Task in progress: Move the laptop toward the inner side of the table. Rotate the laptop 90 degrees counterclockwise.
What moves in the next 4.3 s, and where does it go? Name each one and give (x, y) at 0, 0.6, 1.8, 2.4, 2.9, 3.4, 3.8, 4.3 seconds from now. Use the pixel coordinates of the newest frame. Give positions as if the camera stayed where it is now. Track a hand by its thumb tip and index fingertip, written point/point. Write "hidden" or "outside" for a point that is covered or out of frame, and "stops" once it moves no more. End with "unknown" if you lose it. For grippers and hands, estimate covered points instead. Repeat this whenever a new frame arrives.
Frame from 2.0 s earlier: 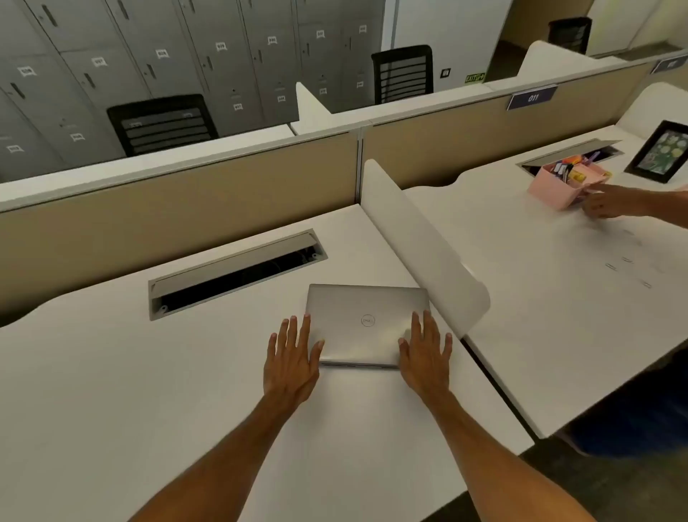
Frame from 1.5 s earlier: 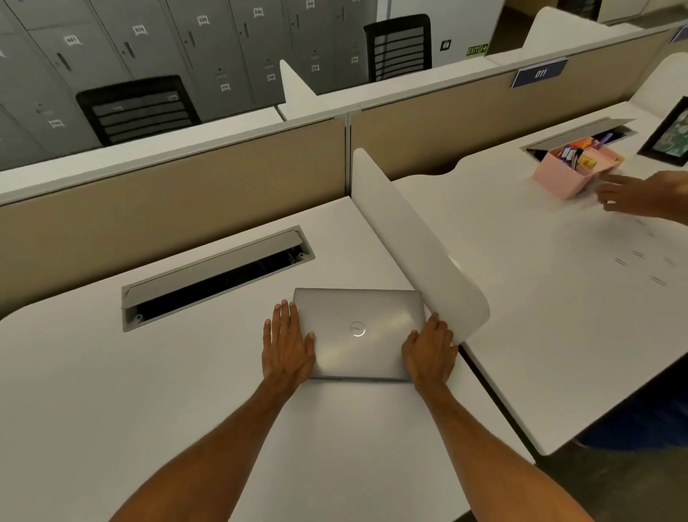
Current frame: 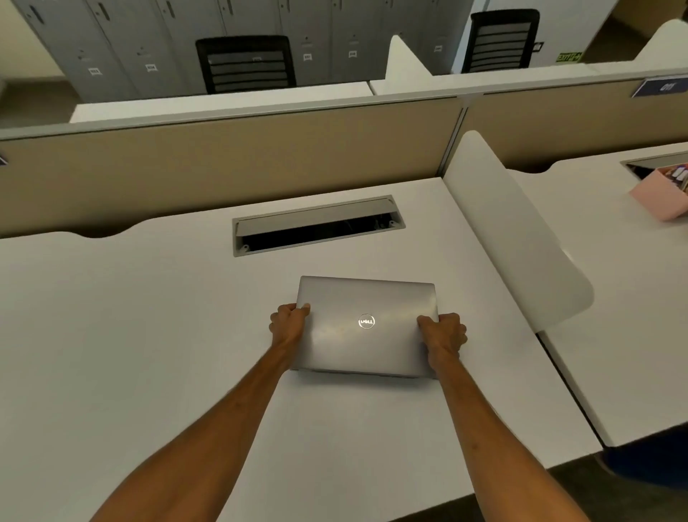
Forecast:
silver Dell laptop: (367, 325) (301, 353) (281, 374) (279, 376) (279, 375) (280, 378) (291, 380) (300, 371)
left hand: (306, 307)/(299, 309) (222, 349)/(225, 350) (202, 374)/(201, 373) (255, 429)/(259, 432) (258, 427)/(266, 425) (258, 427)/(267, 426) (261, 424)/(270, 423) (242, 386)/(251, 392)
right hand: (421, 321)/(438, 323) (355, 341)/(374, 339) (337, 360)/(355, 351) (290, 324)/(286, 312) (282, 329)/(283, 327) (289, 332)/(288, 328) (304, 334)/(305, 330) (331, 337)/(333, 333)

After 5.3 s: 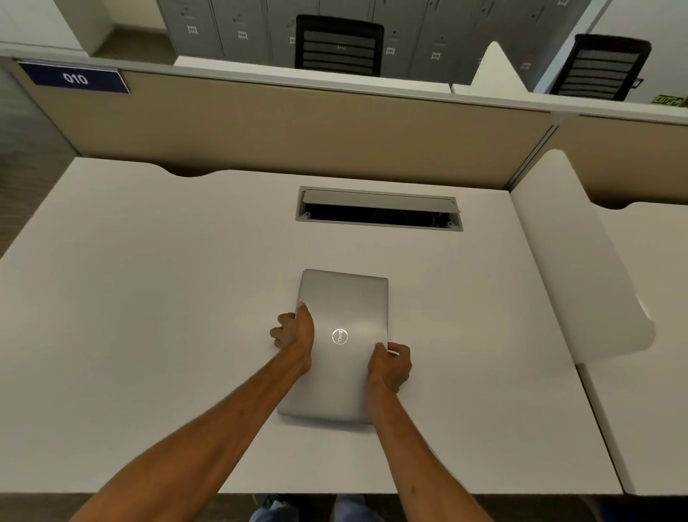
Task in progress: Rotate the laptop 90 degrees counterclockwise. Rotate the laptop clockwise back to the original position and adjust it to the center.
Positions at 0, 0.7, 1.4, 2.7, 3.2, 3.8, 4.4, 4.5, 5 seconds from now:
silver Dell laptop: (339, 342) (331, 341) (330, 343) (330, 343) (331, 350) (318, 368) (320, 379) stops
left hand: (298, 304)/(289, 317) (301, 302)/(295, 306) (279, 388)/(257, 400) (279, 379)/(275, 399) (263, 359)/(250, 374) (252, 346)/(238, 347) (250, 358)/(258, 346) stops
right hand: (380, 347)/(384, 348) (366, 370)/(370, 361) (353, 296)/(345, 283) (351, 290)/(359, 282) (374, 309)/(382, 304) (379, 354)/(389, 345) (385, 377)/(396, 367) (386, 380)/(396, 369) (387, 386)/(396, 372)

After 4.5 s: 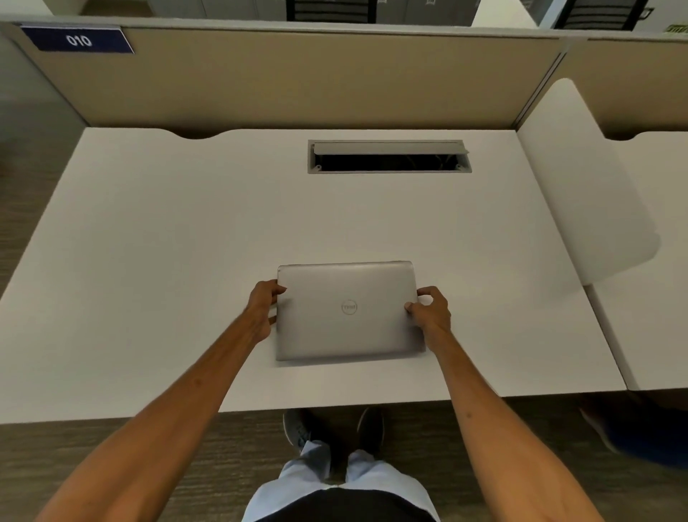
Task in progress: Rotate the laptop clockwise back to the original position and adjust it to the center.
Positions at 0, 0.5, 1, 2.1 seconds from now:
left hand: (284, 294)/(288, 285) (284, 296)/(291, 288) (283, 292)/(290, 286) (303, 305)/(284, 277)
right hand: (409, 305)/(417, 296) (410, 311)/(417, 300) (409, 311)/(417, 300) (401, 308)/(409, 277)

